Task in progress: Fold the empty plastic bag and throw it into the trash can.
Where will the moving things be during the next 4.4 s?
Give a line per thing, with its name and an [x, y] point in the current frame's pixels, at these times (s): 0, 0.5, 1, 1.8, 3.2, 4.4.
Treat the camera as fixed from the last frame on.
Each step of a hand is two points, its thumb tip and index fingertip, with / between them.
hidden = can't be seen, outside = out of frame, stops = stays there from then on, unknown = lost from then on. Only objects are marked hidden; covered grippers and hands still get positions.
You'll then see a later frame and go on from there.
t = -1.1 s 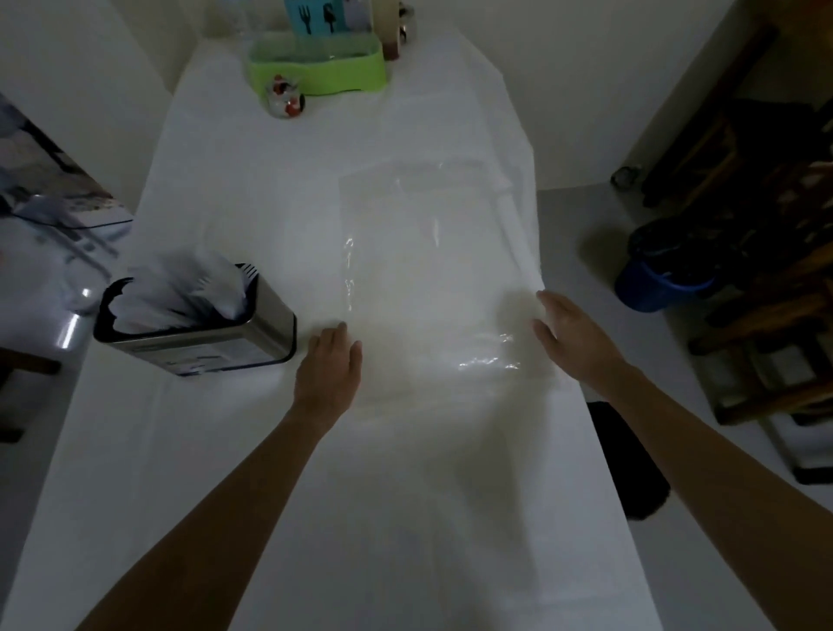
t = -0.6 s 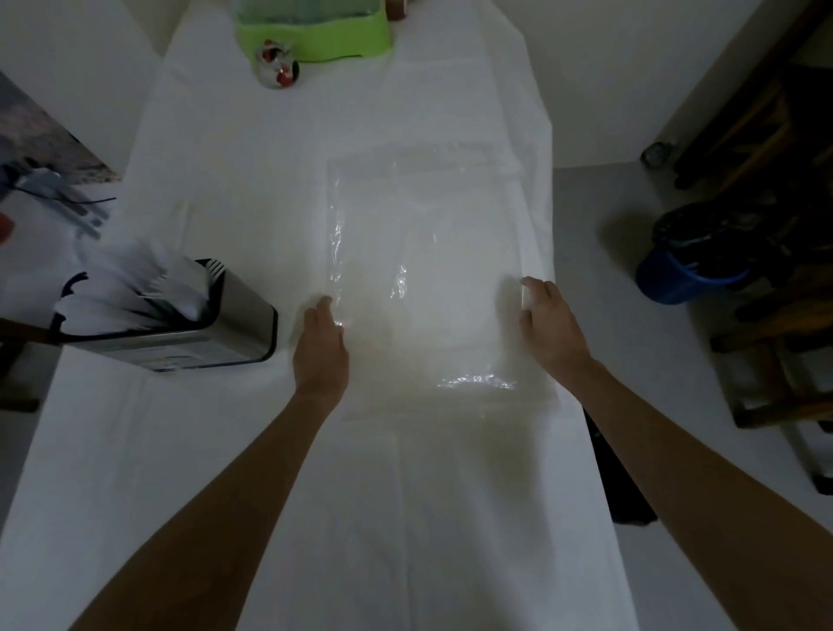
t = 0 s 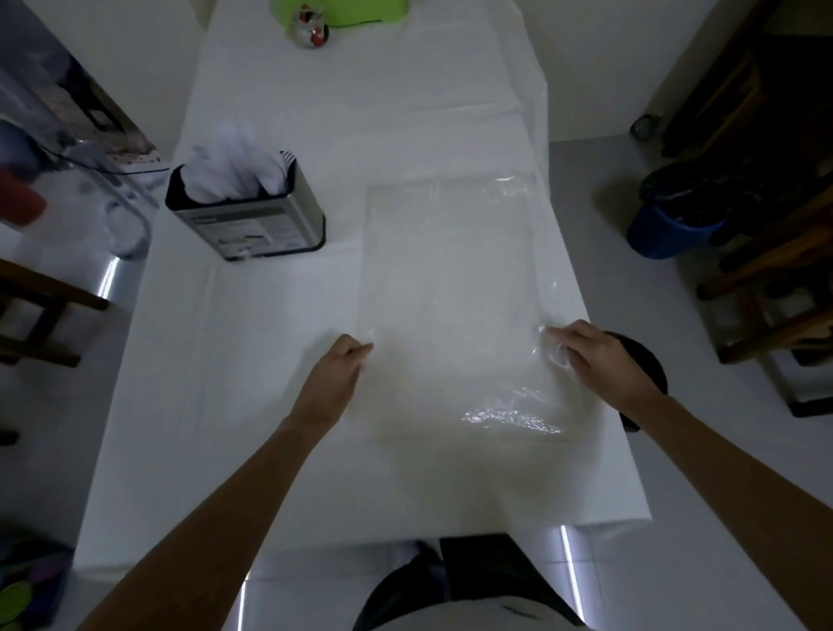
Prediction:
clear plastic zip bag: [456, 306] [475, 381] [480, 322] [475, 317] outside [673, 383]
left hand: [361, 362]/[367, 348] [366, 412]/[368, 413] [381, 336]/[375, 338] [416, 338]/[383, 335] [725, 405]/[664, 375] [647, 407]/[630, 401]
right hand: [572, 347]/[549, 330] [600, 421]/[590, 418] [591, 349]/[593, 348] [550, 324]/[586, 324] outside [744, 404]/[748, 393]

